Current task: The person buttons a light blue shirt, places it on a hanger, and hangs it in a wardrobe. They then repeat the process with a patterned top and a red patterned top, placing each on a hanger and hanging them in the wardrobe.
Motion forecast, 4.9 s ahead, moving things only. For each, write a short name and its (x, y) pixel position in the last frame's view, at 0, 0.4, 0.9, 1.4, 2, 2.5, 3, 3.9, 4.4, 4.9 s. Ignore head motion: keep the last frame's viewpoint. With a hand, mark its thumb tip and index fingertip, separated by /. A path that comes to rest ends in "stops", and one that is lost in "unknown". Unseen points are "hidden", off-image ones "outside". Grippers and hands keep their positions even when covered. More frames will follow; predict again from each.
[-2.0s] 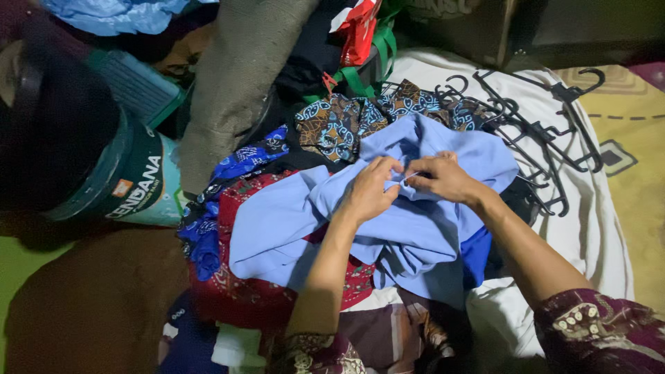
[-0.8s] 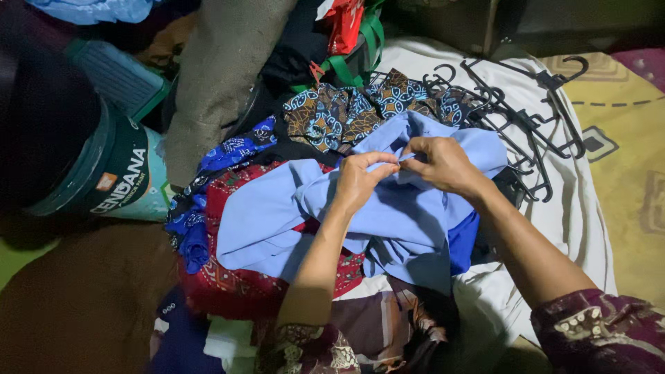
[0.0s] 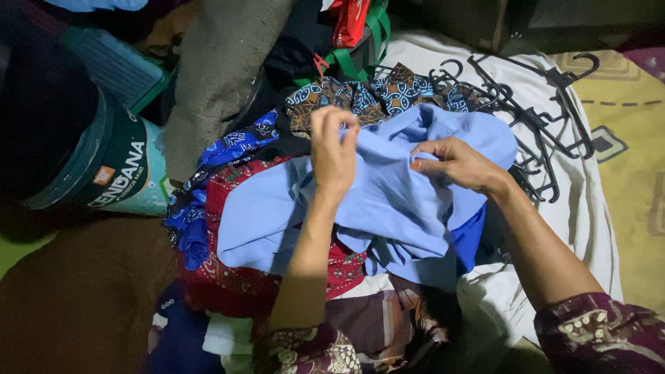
light blue button shirt: (379, 195) (382, 203) (387, 204) (385, 205) (381, 193) (385, 214) (387, 208) (378, 197) (381, 193) (389, 207)
left hand: (362, 129)/(358, 118) (408, 163)/(412, 157) (410, 165)/(410, 158) (402, 161)/(404, 152) (372, 139)/(369, 136) (415, 178)/(415, 157) (400, 162)/(406, 156) (378, 147)/(373, 143) (361, 132)/(360, 123) (413, 163)/(412, 151)
right hand: (414, 169)/(413, 172) (422, 165)/(425, 171) (422, 163)/(427, 162) (410, 162)/(422, 159) (440, 169)/(411, 149) (431, 159)/(432, 163) (418, 164)/(415, 159) (444, 135)/(439, 134) (413, 173)/(410, 170) (426, 158)/(434, 156)

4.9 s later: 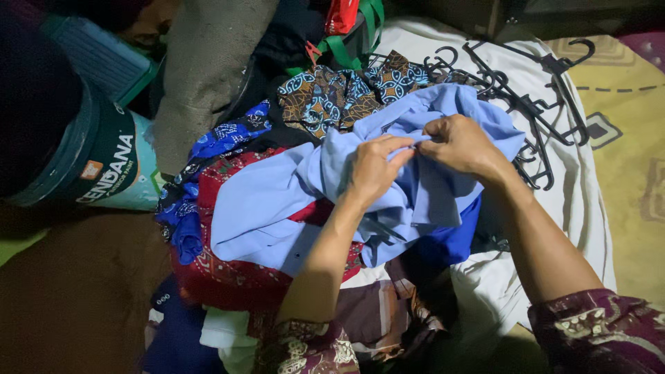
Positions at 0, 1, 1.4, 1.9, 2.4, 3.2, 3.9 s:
light blue button shirt: (387, 197) (374, 184) (376, 179) (393, 192) (388, 200) (378, 189) (379, 196)
black plastic hanger: (549, 73) (549, 73) (549, 73) (549, 73) (539, 81) (576, 36) (434, 100)
left hand: (411, 152)/(411, 140) (386, 137)/(386, 132) (365, 177)/(356, 128) (394, 171)/(391, 140) (389, 172)/(376, 141) (328, 118)/(325, 113) (396, 138)/(395, 120)
right hand: (425, 147)/(433, 144) (431, 128)/(434, 142) (452, 167)/(464, 132) (460, 130)/(457, 122) (541, 128)/(555, 126) (575, 103)/(576, 98) (481, 129)/(475, 121)

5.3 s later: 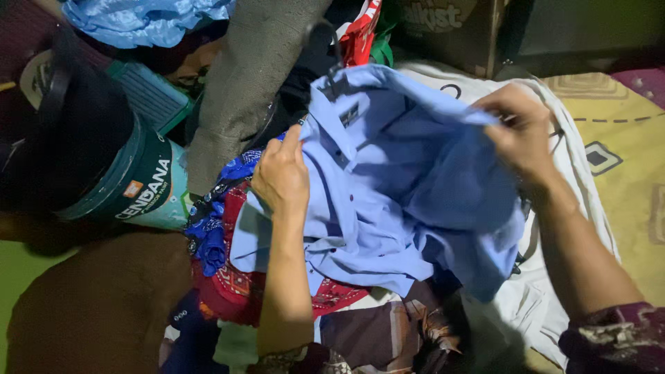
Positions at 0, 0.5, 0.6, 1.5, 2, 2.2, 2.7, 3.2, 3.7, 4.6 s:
light blue button shirt: (379, 187) (374, 203) (375, 199) (378, 192) (378, 199) (380, 212) (352, 193) (347, 194) (348, 194) (377, 200)
black plastic hanger: (341, 88) (342, 119) stops
left hand: (300, 141)/(298, 126) (371, 183)/(354, 161) (363, 202)/(358, 178) (362, 183)/(361, 182) (371, 181)/(368, 183) (384, 180)/(383, 172) (394, 181)/(389, 179) (390, 178)/(387, 175) (387, 175)/(386, 172) (381, 184)/(374, 173)
right hand: (489, 125)/(474, 111) (419, 231)/(407, 198) (418, 230)/(408, 200) (392, 201)/(400, 187) (400, 179)/(402, 178) (401, 177)/(398, 173) (398, 173)/(398, 174) (399, 172)/(397, 175) (395, 181)/(396, 178) (414, 193)/(412, 174)

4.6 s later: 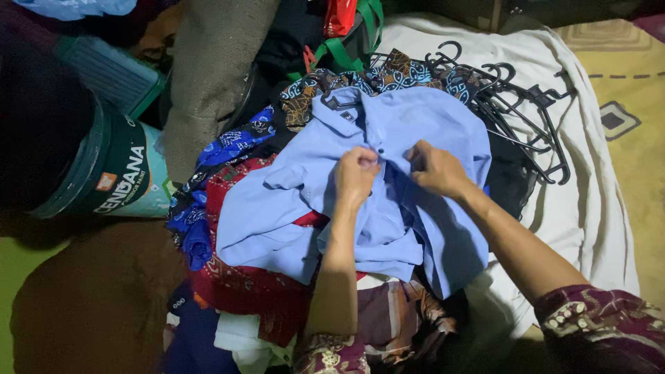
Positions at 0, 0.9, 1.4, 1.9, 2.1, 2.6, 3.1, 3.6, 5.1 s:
light blue button shirt: (376, 185) (352, 170) (341, 177) (354, 182) (355, 183) (355, 183) (349, 184) (348, 184) (342, 182)
left hand: (379, 168)/(372, 156) (394, 172)/(397, 173) (387, 171)/(389, 164) (408, 174)/(407, 167) (406, 174)/(406, 168) (405, 172)/(402, 168) (394, 169)/(391, 166) (399, 168)/(398, 167) (369, 172)/(366, 158)
right hand: (415, 176)/(413, 156) (426, 160)/(422, 160) (406, 179)/(413, 175) (418, 173)/(414, 173) (415, 171)/(412, 168) (412, 169)/(412, 170) (405, 171)/(405, 170) (409, 162)/(409, 167) (393, 168)/(408, 139)

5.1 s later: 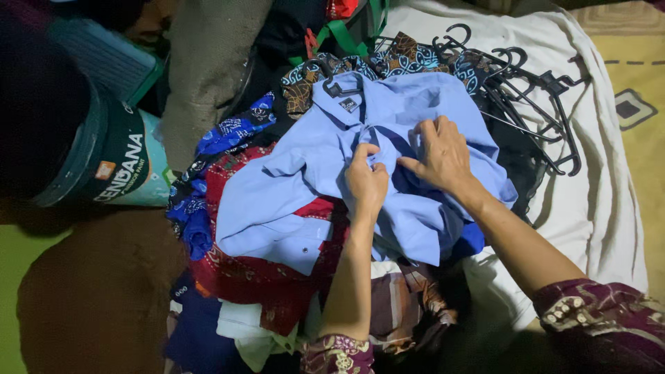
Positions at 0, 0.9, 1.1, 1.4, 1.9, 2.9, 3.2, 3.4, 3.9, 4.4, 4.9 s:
light blue button shirt: (348, 171) (347, 169) (354, 169) (351, 167) (350, 164) (349, 164) (349, 165) (351, 166) (361, 169) stops
left hand: (376, 162)/(373, 148) (370, 144)/(374, 137) (397, 151)/(401, 143) (404, 151)/(395, 140) (402, 149)/(401, 144) (397, 148)/(396, 147) (394, 147)/(389, 140) (398, 147)/(389, 135) (346, 126)/(342, 114) (332, 119)/(321, 100) (410, 160)/(392, 172)
right hand: (401, 159)/(418, 129) (423, 131)/(427, 138) (412, 140)/(415, 144) (414, 140)/(418, 144) (414, 144)/(413, 144) (404, 151)/(408, 147) (406, 149)/(407, 148) (411, 143)/(411, 145) (433, 147)/(435, 133) (481, 132)/(485, 125) (411, 191)/(405, 182)

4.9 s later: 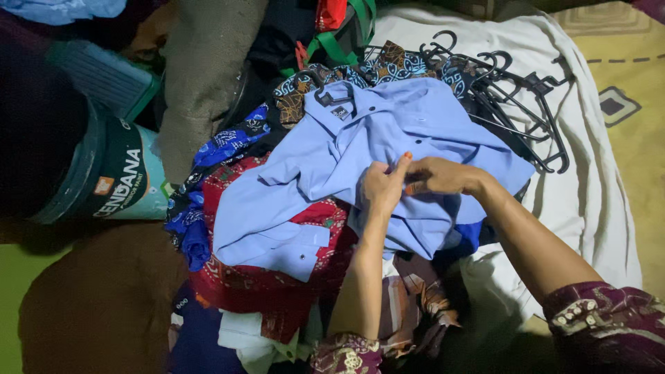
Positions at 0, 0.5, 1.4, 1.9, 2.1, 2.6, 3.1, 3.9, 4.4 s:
left hand: (406, 160)/(389, 174) (361, 163)/(353, 165) (403, 159)/(397, 173) (403, 152)/(399, 165) (402, 153)/(400, 163) (403, 150)/(401, 159) (403, 149)/(405, 154) (399, 143)/(398, 149) (404, 140)/(404, 147)
right hand: (410, 191)/(403, 183) (417, 176)/(417, 167) (434, 132)/(440, 128) (417, 150)/(415, 150) (413, 152)/(411, 150) (421, 135)/(419, 147) (414, 152)/(416, 149) (420, 147)/(415, 144) (421, 145)/(417, 146)

